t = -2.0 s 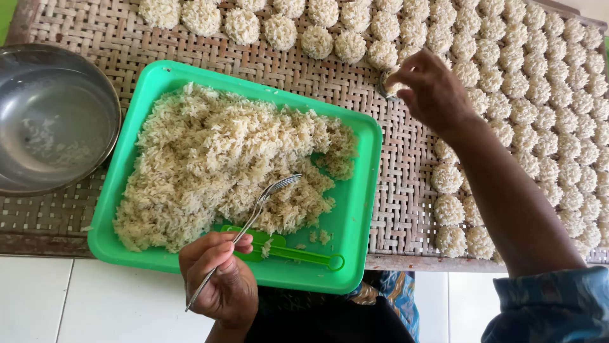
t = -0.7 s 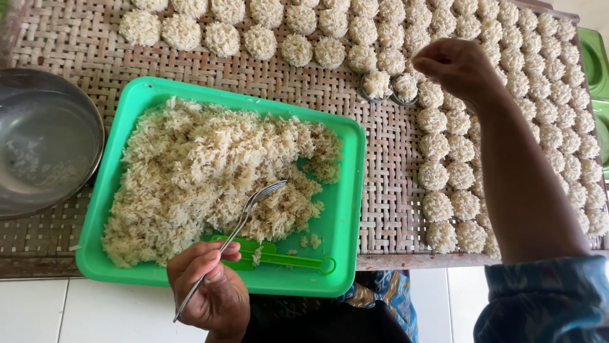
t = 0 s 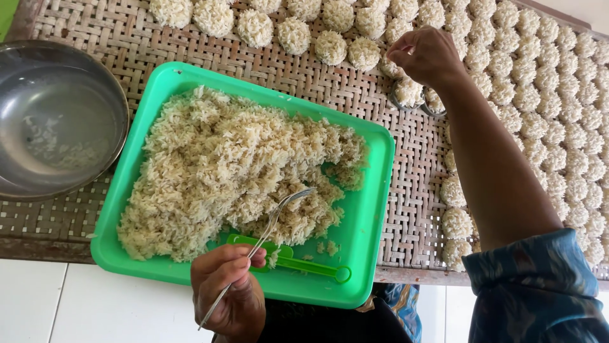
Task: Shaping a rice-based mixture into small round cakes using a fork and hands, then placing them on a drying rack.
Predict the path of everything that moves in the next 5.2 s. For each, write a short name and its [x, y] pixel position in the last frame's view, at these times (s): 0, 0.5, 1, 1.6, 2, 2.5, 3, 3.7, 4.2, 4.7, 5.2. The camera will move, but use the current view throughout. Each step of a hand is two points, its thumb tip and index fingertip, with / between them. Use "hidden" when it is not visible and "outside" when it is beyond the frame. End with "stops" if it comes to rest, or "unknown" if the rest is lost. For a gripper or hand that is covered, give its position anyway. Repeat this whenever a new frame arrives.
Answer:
metal fork: [259, 244] [261, 249] [260, 253] [258, 233] [260, 242] [411, 188] [522, 180] [510, 82] [484, 81] [479, 94] [465, 89]
metal fork: hidden hidden hidden hidden hidden [413, 191] [525, 184] [584, 135] [545, 127] [527, 129] [532, 127]
left hand: [242, 275]/[243, 266] [241, 281]/[243, 271] [241, 286]/[242, 275] [236, 269]/[238, 260] [241, 274]/[242, 264] [400, 182]/[409, 172] [515, 173]/[530, 159] [516, 65]/[527, 49] [489, 71]/[488, 69] [487, 79]/[483, 75] [473, 78]/[477, 71]
right hand: [393, 54]/[394, 56] [407, 87]/[402, 88] [396, 93]/[401, 96] [407, 51]/[413, 52] [447, 24]/[433, 21] [514, 180]/[512, 180] [532, 174]/[555, 160] outside [577, 136]/[566, 132] [555, 133]/[538, 131] [557, 132]/[543, 129]

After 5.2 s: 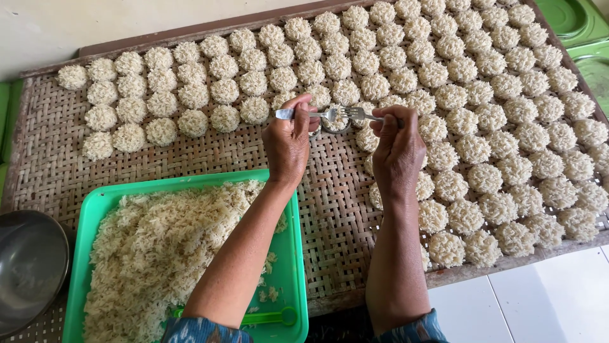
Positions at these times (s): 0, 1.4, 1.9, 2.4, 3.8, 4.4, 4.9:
metal fork: [306, 114] [317, 124] [301, 112] [303, 114] [317, 110] [288, 106] [283, 111]
metal fork: [373, 117] [378, 121] [376, 118] [368, 116] [360, 121] [356, 113] [349, 120]
left hand: [302, 105]/[309, 98] [311, 116]/[318, 111] [298, 105]/[304, 98] [299, 107]/[307, 102] [307, 101]/[315, 97] [279, 98]/[288, 91] [278, 101]/[285, 95]
right hand: [392, 113]/[385, 114] [398, 115]/[391, 118] [397, 115]/[389, 114] [381, 116]/[376, 117] [369, 120]/[365, 122] [373, 117]/[365, 116] [360, 119]/[356, 121]

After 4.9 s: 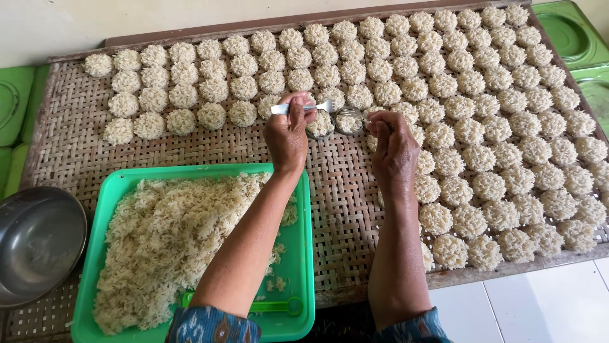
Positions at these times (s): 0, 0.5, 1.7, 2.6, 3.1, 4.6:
metal fork: [303, 108] [315, 112] [309, 109] [314, 113] [315, 118] [321, 119]
metal fork: [366, 120] [369, 115] [369, 120] [371, 125] [388, 121] [392, 128]
left hand: [299, 98]/[305, 92] [307, 104]/[316, 99] [303, 101]/[310, 95] [310, 104]/[317, 100] [310, 108]/[318, 105] [316, 108]/[324, 106]
right hand: [378, 120]/[373, 121] [384, 116]/[378, 119] [390, 118]/[384, 120] [394, 118]/[386, 122] [412, 115]/[404, 117] [415, 116]/[407, 122]

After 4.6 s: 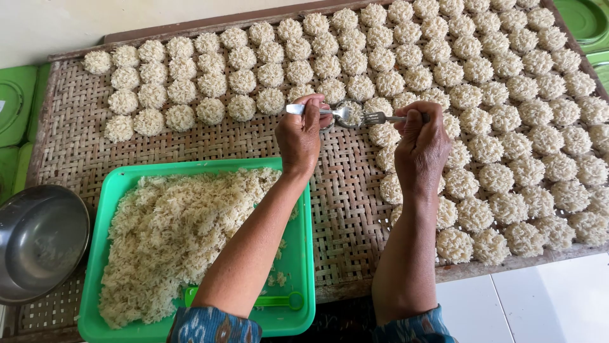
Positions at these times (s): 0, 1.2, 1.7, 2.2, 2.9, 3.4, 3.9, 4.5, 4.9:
metal fork: [319, 111] [302, 105] [309, 111] [311, 108] [309, 107] [284, 104] [291, 111] [279, 116] [278, 112]
metal fork: [392, 119] [371, 117] [381, 109] [378, 109] [378, 115] [366, 113] [351, 119] [346, 116] [352, 112]
left hand: [313, 100]/[322, 98] [295, 93]/[302, 89] [303, 99]/[312, 96] [305, 99]/[313, 95] [301, 97]/[308, 93] [275, 94]/[283, 89] [284, 101]/[292, 96] [267, 108]/[278, 104] [266, 103]/[276, 98]
right hand: [415, 106]/[407, 112] [395, 109]/[389, 113] [402, 108]/[393, 108] [399, 108]/[391, 110] [397, 111]/[391, 114] [384, 109]/[378, 111] [367, 116]/[361, 119] [364, 114]/[359, 117] [371, 113]/[364, 114]

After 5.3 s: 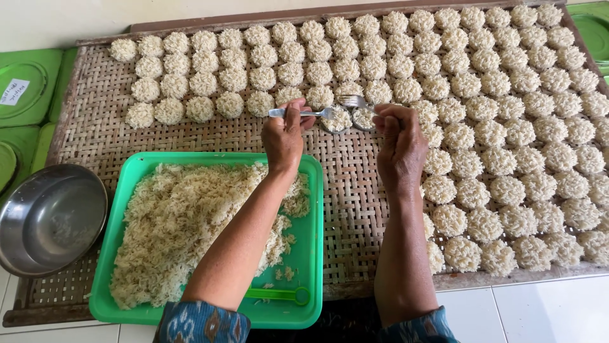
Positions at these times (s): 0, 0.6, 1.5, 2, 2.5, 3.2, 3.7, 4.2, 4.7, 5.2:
metal fork: [302, 113] [294, 112] [311, 117] [300, 112] [299, 115] [303, 110] [305, 109] [284, 108] [290, 116] [293, 114]
metal fork: [371, 109] [360, 117] [374, 125] [377, 122] [376, 120] [377, 116] [371, 117] [369, 115] [366, 116] [363, 117]
left hand: [294, 104]/[303, 102] [285, 102]/[294, 99] [305, 107]/[314, 105] [289, 101]/[300, 96] [291, 103]/[300, 101] [294, 101]/[304, 97] [296, 99]/[306, 94] [272, 96]/[280, 92] [280, 106]/[290, 103] [285, 106]/[294, 102]
right hand: [391, 115]/[381, 115] [375, 118]/[370, 121] [391, 114]/[385, 117] [399, 113]/[391, 117] [396, 112]/[391, 115] [399, 116]/[391, 117] [395, 116]/[387, 118] [386, 115]/[379, 118] stops

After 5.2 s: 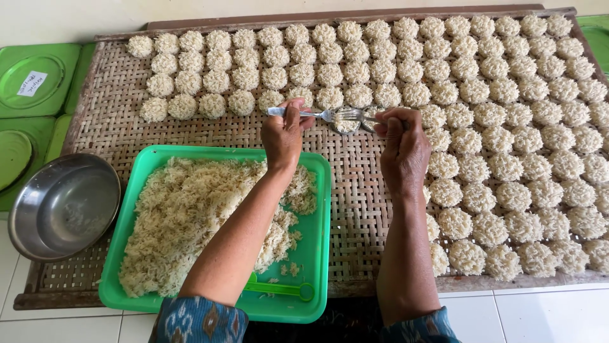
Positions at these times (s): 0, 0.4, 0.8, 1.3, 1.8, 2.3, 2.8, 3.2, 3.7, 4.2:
right hand: [393, 116]/[387, 118] [405, 115]/[397, 117] [407, 115]/[398, 117] [397, 113]/[390, 116] [392, 114]/[385, 117] [394, 114]/[386, 117] [402, 114]/[396, 117] [395, 116]/[387, 121] [401, 116]/[392, 120] [402, 116]/[393, 118]

